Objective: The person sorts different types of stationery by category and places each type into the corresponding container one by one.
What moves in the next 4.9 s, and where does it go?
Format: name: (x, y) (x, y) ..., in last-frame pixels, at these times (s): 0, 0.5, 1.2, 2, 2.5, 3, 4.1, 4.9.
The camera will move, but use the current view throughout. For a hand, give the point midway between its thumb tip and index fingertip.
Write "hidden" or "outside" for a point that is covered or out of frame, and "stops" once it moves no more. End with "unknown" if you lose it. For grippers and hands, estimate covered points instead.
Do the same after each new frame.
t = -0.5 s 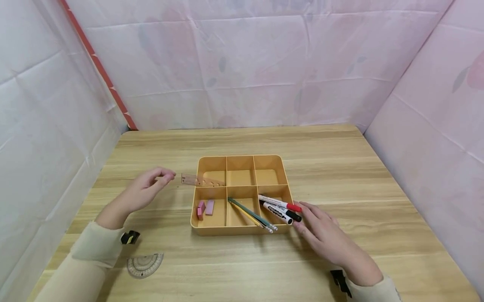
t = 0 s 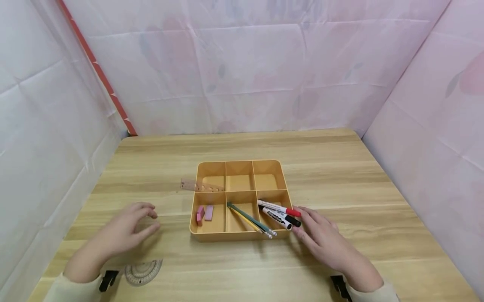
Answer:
clear plastic protractor: (144, 272) (144, 272) (143, 267) (142, 266) (141, 265) (142, 246) (162, 195) (190, 181)
left hand: (163, 226) (159, 261) (151, 265) (146, 276) (145, 276) (147, 254) (167, 201) (193, 185)

